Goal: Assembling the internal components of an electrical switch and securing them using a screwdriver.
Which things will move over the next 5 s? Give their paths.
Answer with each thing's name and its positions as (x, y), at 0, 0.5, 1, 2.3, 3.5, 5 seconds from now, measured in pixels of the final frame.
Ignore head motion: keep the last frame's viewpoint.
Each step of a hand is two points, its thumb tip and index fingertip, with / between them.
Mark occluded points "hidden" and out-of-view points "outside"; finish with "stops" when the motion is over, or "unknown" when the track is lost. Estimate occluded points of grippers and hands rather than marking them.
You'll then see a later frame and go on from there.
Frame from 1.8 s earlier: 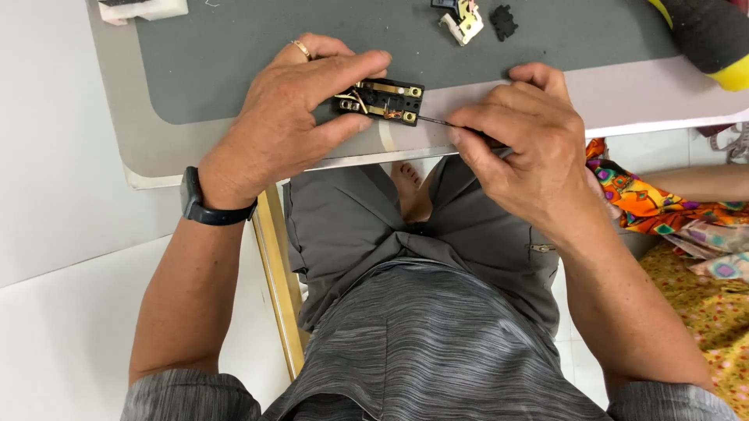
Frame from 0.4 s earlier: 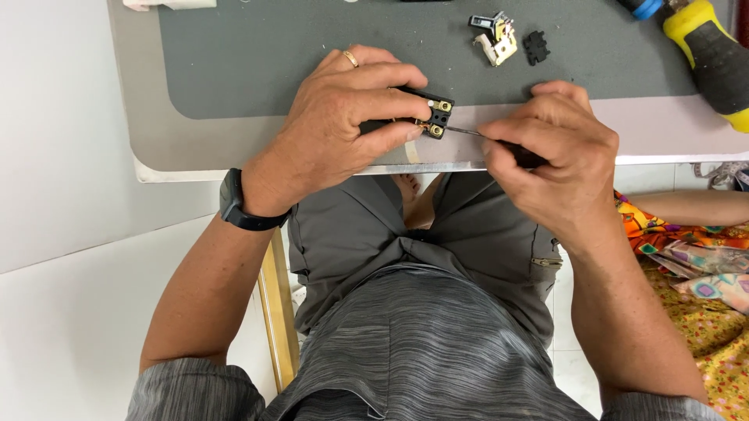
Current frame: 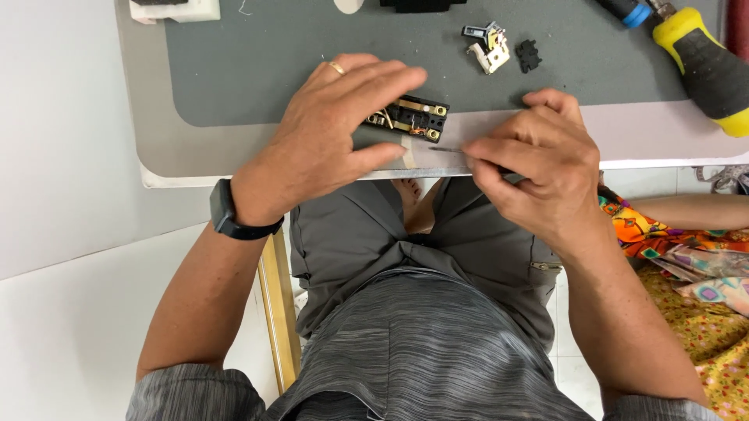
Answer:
black switch base with brass contacts: (405, 116) (407, 109) (421, 96) stops
small black screwdriver: (480, 154) (591, 125) (620, 40) (617, 55) (616, 63) (616, 67)
black, white and metal switch lever mechanism: (488, 47) (488, 47) (488, 47) (410, 84) (422, 93) (428, 84)
left hand: (399, 145)/(418, 79) (400, 133)/(403, 72) (435, 57)/(445, 19) (388, 63)/(412, 67) (412, 78)/(423, 84) (416, 65)/(420, 86)
right hand: (471, 141)/(468, 150) (582, 124)/(593, 105) (622, 51)/(624, 19) (609, 66)/(620, 39) (608, 71)/(625, 40) (608, 74)/(625, 44)

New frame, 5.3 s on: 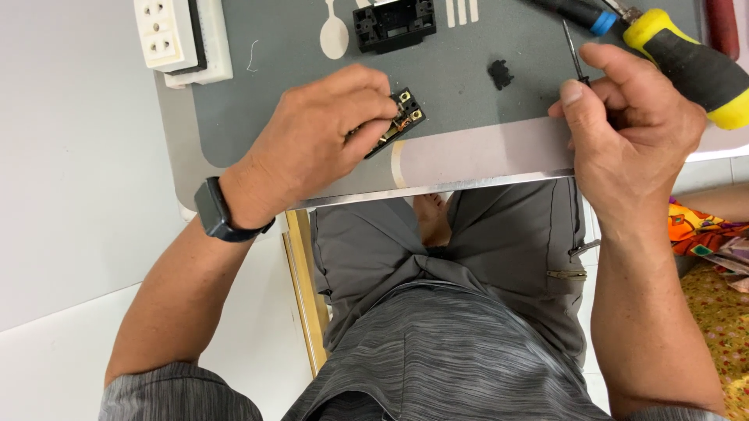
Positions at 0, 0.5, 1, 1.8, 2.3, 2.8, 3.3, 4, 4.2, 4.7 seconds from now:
black switch base with brass contacts: (394, 120) (394, 120) (416, 127) (416, 146) (417, 142) (418, 146) (415, 144) (422, 145) stops
small black screwdriver: (582, 76) (580, 76) (579, 117) (471, 160) (477, 162) (463, 156) (472, 151) (523, 159) outside hidden
black, white and metal switch lever mechanism: (392, 117) (387, 116) (412, 127) (409, 143) (407, 142) (412, 140) (394, 135) (305, 107) (296, 111) (296, 111)
large yellow and black screwdriver: (682, 63) (682, 63) (682, 63) (682, 63) (682, 63) (682, 63) (682, 63) (682, 63) (682, 63) outside
black precision screwdriver with blue cap: (571, 9) (571, 9) (571, 9) (571, 9) (571, 9) (571, 9) (571, 9) (571, 9) (571, 9) outside
left hand: (382, 114)/(393, 120) (378, 166)/(368, 75) (444, 197)/(395, 117) (386, 180)/(373, 103) (400, 149)/(405, 127) (397, 137)/(404, 133) (391, 123)/(396, 116) (309, 113)/(320, 75) (330, 66)/(327, 24) outside/(528, 3)
right hand: (575, 83)/(585, 53) (573, 82)/(585, 53) (563, 129)/(593, 85) (439, 167)/(445, 112) (431, 174)/(442, 109) (449, 159)/(442, 116) (444, 162)/(444, 113) (466, 163)/(486, 111) (737, 106)/outside outside

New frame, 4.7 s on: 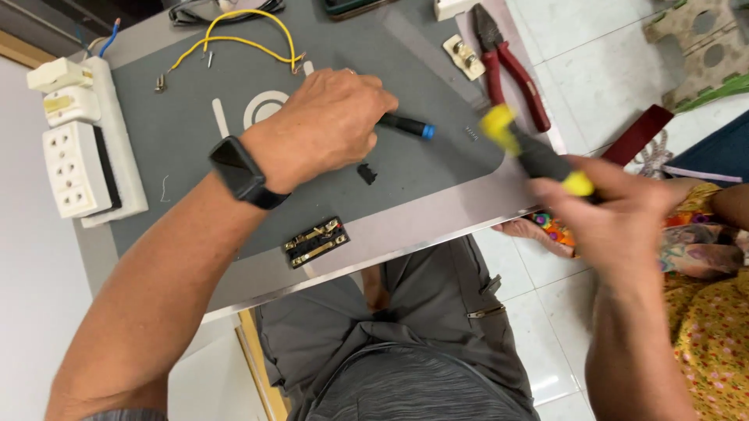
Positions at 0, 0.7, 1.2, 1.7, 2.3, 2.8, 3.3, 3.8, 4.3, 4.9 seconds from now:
small black screwdriver: hidden hidden hidden (562, 215) (430, 243) (420, 214) (417, 218) (415, 209) (413, 202) (423, 199)
large yellow and black screwdriver: (530, 150) (579, 154) (542, 160) (483, 166) stops
black precision screwdriver with blue cap: (396, 122) (381, 101) (327, 156) stops
left hand: (357, 125)/(373, 124) (345, 107)/(355, 107) (431, 142)/(429, 150) (268, 244)/(275, 253) (276, 247)/(296, 253) (286, 232)/(313, 221) (297, 233)/(310, 230) (307, 234)/(308, 240) (300, 234)/(292, 254) (144, 264)/(131, 240)
right hand: (542, 184)/(554, 161) (587, 195)/(597, 184) (550, 193)/(563, 181) (525, 230)/(545, 183) (392, 233)/(403, 208) (393, 203)/(398, 186) (392, 208)/(396, 190) (415, 216)/(412, 204) (406, 205)/(409, 199) (419, 201)/(426, 198)

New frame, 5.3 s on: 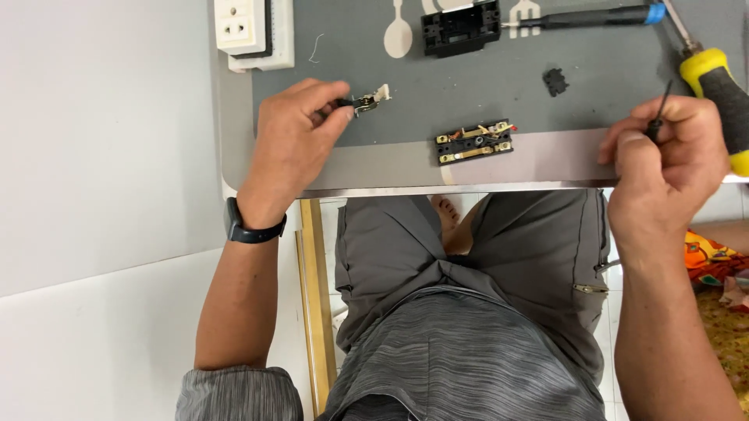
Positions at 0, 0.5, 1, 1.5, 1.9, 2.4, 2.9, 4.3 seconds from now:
small black screwdriver: (655, 123) (644, 134) (639, 137) (531, 204) (518, 197) (540, 170) (560, 145) (553, 154)
black, white and metal switch lever mechanism: (365, 102) (417, 124) (491, 153) (478, 214) (475, 184) (445, 166) (458, 147) (461, 145)
left hand: (346, 110)/(351, 93) (395, 133)/(403, 129) (459, 160)/(474, 154) (483, 188)/(510, 186) (477, 210)/(474, 184) (447, 176)/(457, 166) (450, 155)/(462, 150) (449, 158)/(460, 152)
right hand: (635, 139)/(642, 122) (612, 120)/(628, 95) (604, 126)/(605, 110) (498, 214)/(494, 212) (488, 193)/(484, 214) (515, 188)/(519, 153) (522, 147)/(528, 110) (516, 142)/(517, 116)

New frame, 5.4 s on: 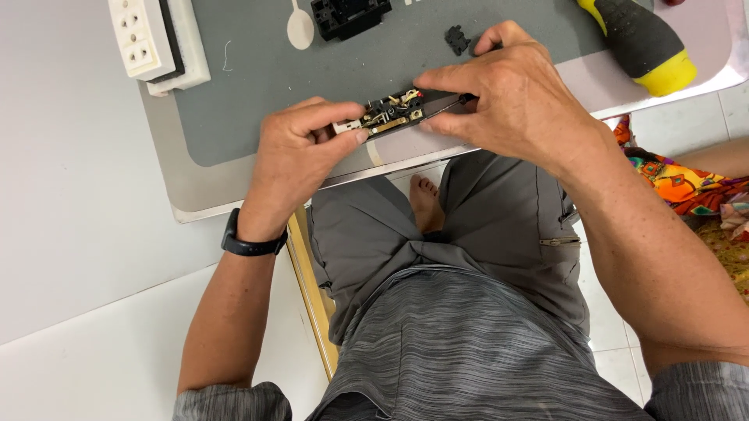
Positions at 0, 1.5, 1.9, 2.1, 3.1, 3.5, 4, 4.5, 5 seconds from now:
black switch base with brass contacts: (390, 113) (384, 105) (386, 107) (390, 108) (391, 109) (374, 111) (371, 144) (420, 218) (545, 418)
small black screwdriver: (461, 101) (457, 91) (457, 90) (457, 92) (457, 91) (449, 55) (451, 47) (454, 71) (454, 71)
black, white and metal switch lever mechanism: (369, 117) (371, 105) (375, 103) (382, 102) (381, 103) (362, 106) (335, 123) (380, 179) (505, 343)
left hand: (363, 133)/(365, 112) (366, 116)/(361, 108) (371, 113)/(357, 86) (374, 101)/(379, 102) (390, 146)/(367, 58) (360, 135)/(340, 51) (338, 163)/(308, 19) (386, 225)/(359, 71) (485, 393)/(522, 323)
right hand: (430, 126)/(420, 80) (436, 111)/(413, 77) (436, 110)/(412, 75) (434, 112)/(416, 76) (431, 108)/(414, 80) (464, 53)/(429, 40) (445, 60)/(420, 55) (446, 233)/(460, 108) outside/(526, 309)

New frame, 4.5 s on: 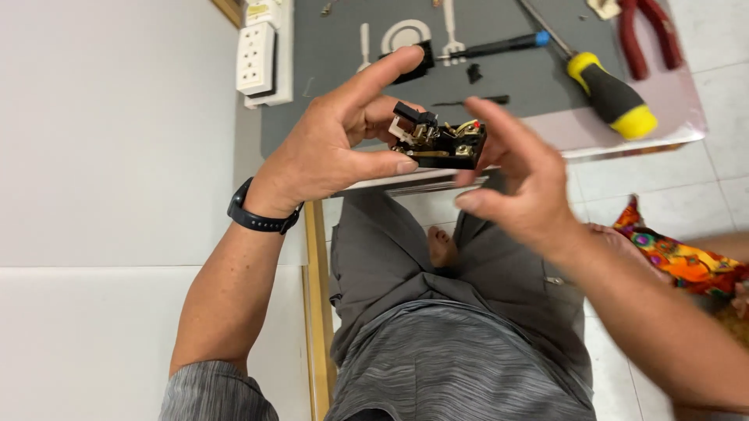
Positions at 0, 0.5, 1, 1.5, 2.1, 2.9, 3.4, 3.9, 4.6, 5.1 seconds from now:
black switch base with brass contacts: (439, 145) (508, 259) (532, 393) (520, 417) (514, 409) (538, 411) (521, 396) outside outside outside
black, white and metal switch lever mechanism: (415, 125) (488, 230) (518, 363) (500, 390) (507, 385) (518, 380) (492, 367) outside (503, 412) outside
left hand: (414, 164)/(414, 52) (472, 284)/(497, 192) (484, 404)/outside (448, 409)/outside (462, 420)/outside (489, 413)/outside outside/(509, 381) outside outside/(513, 397) outside/(510, 406)
right hand: (456, 191)/(474, 104) (536, 290)/(509, 235) outside/(569, 310) (502, 415)/(547, 339) (508, 413)/(539, 342) outside/(549, 342) (519, 413)/(530, 337) outside outside outside

